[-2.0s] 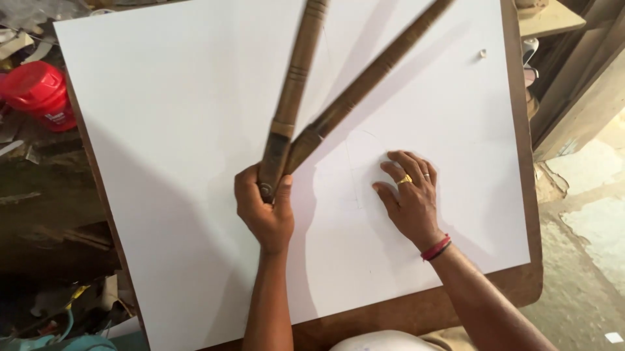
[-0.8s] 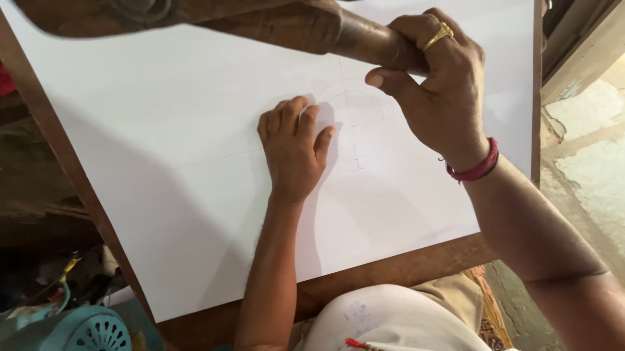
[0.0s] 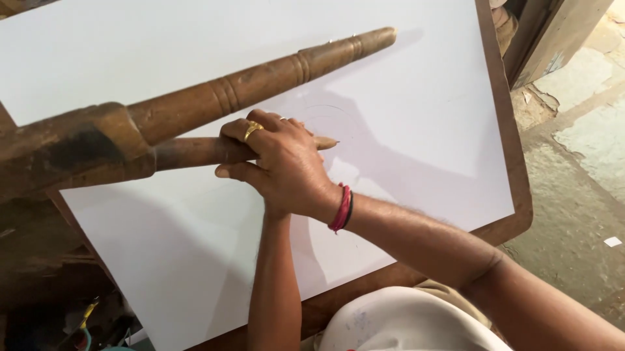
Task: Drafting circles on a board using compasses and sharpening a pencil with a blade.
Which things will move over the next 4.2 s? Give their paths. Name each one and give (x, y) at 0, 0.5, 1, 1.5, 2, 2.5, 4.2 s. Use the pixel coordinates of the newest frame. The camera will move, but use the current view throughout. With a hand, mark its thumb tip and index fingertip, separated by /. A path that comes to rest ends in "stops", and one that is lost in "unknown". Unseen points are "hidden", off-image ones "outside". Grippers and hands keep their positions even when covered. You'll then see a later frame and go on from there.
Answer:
large wooden compass with red pencil: (181, 127) (183, 126) (185, 130) (195, 124) (198, 116) (199, 115) (350, 28)
left hand: (312, 153)/(308, 128) (300, 151)/(296, 136) (304, 137)/(303, 141) (304, 131)/(301, 134) (308, 130)/(306, 137) (309, 132)/(305, 136) (312, 104)/(297, 108)
right hand: (218, 174)/(229, 134) (276, 204)/(274, 158) (379, 266)/(366, 237) (378, 252)/(366, 232) stops

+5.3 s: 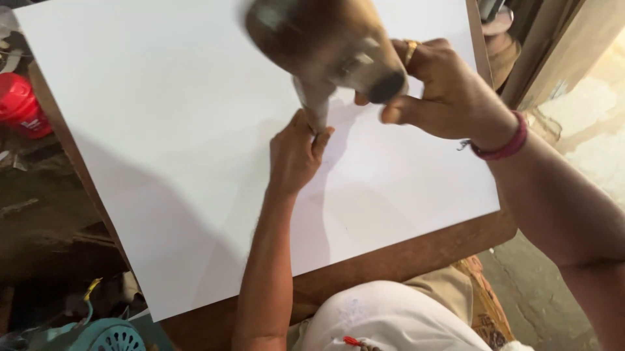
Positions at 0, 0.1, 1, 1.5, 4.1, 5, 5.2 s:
large wooden compass with red pencil: (337, 63) (329, 71) (291, 112) (282, 96) (401, 25) (368, 15) (363, 11)
left hand: (332, 125)/(321, 125) (333, 128)/(321, 123) (336, 117)/(325, 111) (328, 120)/(324, 111) (327, 108)/(314, 112) (325, 101)/(307, 109) (323, 101)/(306, 109)
right hand: (384, 127)/(373, 97) (375, 131)/(376, 88) (352, 145)/(353, 105) (353, 144)/(359, 114) (408, 75)/(403, 43) unknown

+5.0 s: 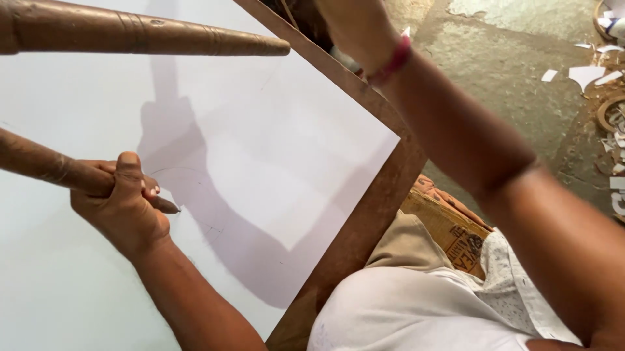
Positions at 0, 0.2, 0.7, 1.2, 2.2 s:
large wooden compass with red pencil: (78, 34) (73, 32) (41, 22) outside (8, 240)
large white paper sheet: (146, 195) (146, 195) (146, 195) (146, 195) (219, 201)
left hand: (131, 153)/(118, 177) (133, 152)/(121, 175) (129, 144)/(116, 167) (100, 141)/(95, 162) (134, 282)/(135, 296)

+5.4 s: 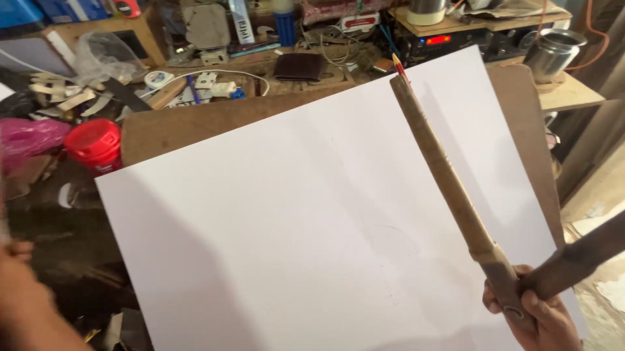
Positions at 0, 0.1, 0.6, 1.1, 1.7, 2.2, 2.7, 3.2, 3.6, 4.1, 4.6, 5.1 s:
large wooden compass with red pencil: (483, 244) (470, 260) (346, 298) (332, 318) (364, 320) (379, 322) (386, 315) (408, 301) (391, 304) (396, 305) (407, 312) (418, 318)
flat rusty metal blade: hidden (55, 184) (340, 197) (380, 237) (426, 256) (466, 252) (459, 280) (433, 309) (429, 312) (423, 316) (473, 245) (473, 229)
left hand: (32, 221)/(35, 229) (75, 219)/(82, 225) (288, 261)/(315, 231) (322, 277)/(334, 268) (384, 304)/(381, 299) (373, 326)/(381, 265) (371, 284)/(394, 275) (362, 214)/(378, 208) (394, 201)/(396, 215) (423, 259)/(416, 208) (426, 272)/(405, 213) (437, 288)/(410, 221)
right hand: (530, 293)/(503, 274) (514, 305)/(483, 288) (410, 331)/(384, 317) outside (421, 275)/(391, 255) (467, 261)/(448, 237) (415, 297)/(412, 272) (388, 326)/(398, 293) (388, 330)/(393, 289) (388, 332)/(395, 303) (471, 261)/(481, 213) (477, 270)/(468, 221)

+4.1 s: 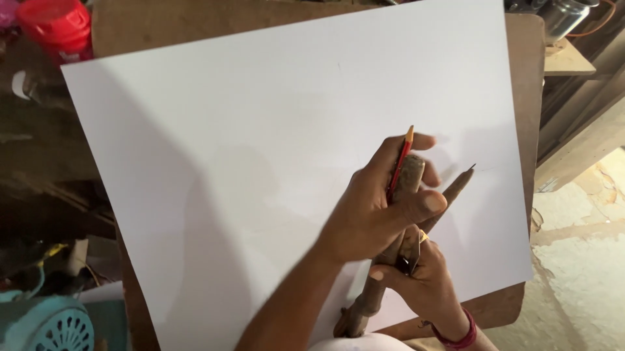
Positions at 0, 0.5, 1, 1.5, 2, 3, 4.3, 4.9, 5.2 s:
large wooden compass with red pencil: (393, 244) (408, 248) (417, 255) (422, 256) (426, 258) (411, 266) (405, 262) stops
flat rusty metal blade: (410, 258) (486, 190) (489, 174) (468, 196) (458, 196) (449, 195) (438, 195) (429, 189) (469, 167)
left hand: (444, 194)/(436, 147) (434, 212)/(420, 154) (441, 228)/(422, 163) (450, 236)/(429, 169) (456, 234)/(430, 166) (435, 245)/(428, 180) (428, 244)/(417, 180) (425, 244)/(413, 178) (430, 244)/(421, 182)
right hand: (375, 270)/(385, 245) (481, 205)/(501, 159) (484, 214)/(486, 166) (476, 229)/(467, 172) (466, 236)/(461, 180) (446, 223)/(456, 176) (441, 224)/(443, 177) (429, 213)/(435, 169) (457, 193)/(478, 148)

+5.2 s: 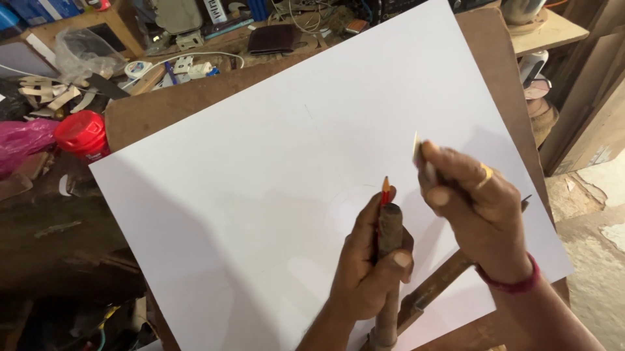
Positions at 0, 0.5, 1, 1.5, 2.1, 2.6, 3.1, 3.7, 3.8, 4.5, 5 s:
large wooden compass with red pencil: (391, 273) (389, 272) (391, 276) (390, 276) (387, 269) (390, 267) (392, 268) (395, 267) (405, 268) (399, 264) (415, 268)
flat rusty metal blade: (426, 171) (403, 202) (401, 205) (398, 205) (422, 187) (441, 192) (419, 192) (414, 191) (417, 174) (418, 189) (420, 161)
left hand: (408, 251)/(396, 189) (401, 252)/(391, 189) (401, 257)/(391, 193) (401, 259)/(391, 196) (400, 248)/(384, 186) (405, 241)/(386, 183) (408, 244)/(388, 185) (414, 243)/(391, 182) (423, 248)/(400, 187) (411, 239)/(386, 178) (432, 240)/(402, 182)
right hand: (424, 197)/(427, 153) (415, 227)/(401, 187) (413, 226)/(397, 190) (412, 226)/(393, 190) (423, 210)/(423, 165) (439, 220)/(433, 173) (431, 213)/(421, 176) (425, 209)/(415, 171) (428, 198)/(420, 158) (440, 211)/(421, 169) (446, 188)/(430, 147)

